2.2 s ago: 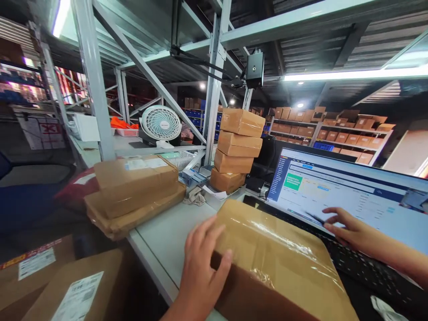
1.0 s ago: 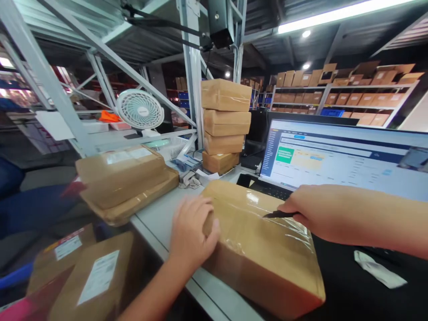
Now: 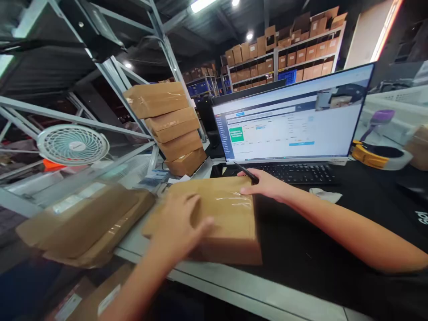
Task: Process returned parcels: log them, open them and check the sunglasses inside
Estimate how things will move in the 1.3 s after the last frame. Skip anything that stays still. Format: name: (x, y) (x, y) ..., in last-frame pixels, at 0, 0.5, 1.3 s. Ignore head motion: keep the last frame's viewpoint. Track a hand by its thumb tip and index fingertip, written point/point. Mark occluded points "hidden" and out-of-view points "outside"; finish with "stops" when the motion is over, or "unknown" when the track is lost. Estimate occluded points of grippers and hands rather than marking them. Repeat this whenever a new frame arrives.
brown cardboard parcel: (211, 218) (217, 229) (218, 244)
black utility knife: (247, 174) (250, 183) (253, 196)
left hand: (212, 220)/(203, 198) (240, 238)/(235, 213) (236, 252)/(214, 250)
right hand: (239, 193)/(236, 177) (244, 192)/(237, 188) (247, 208)/(238, 199)

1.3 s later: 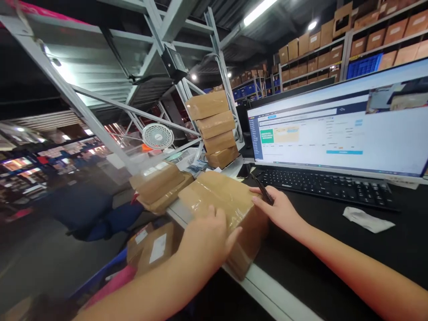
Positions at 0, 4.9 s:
brown cardboard parcel: (224, 217) (178, 221)
left hand: (236, 227)/(221, 220) (172, 248)/(186, 216)
right hand: (253, 198)/(249, 190) (217, 210)/(210, 197)

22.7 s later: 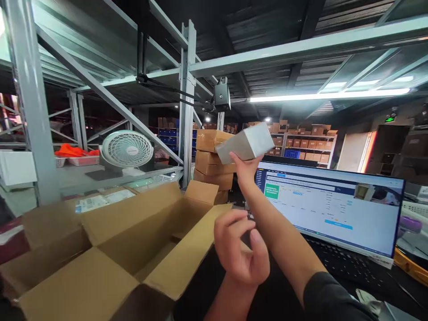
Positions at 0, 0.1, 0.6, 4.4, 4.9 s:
silver sunglasses box: (245, 144) (240, 139) (244, 148) hidden (239, 265)
right hand: (232, 152)/(253, 142) (232, 155)/(257, 137) (238, 160)/(222, 157) unknown

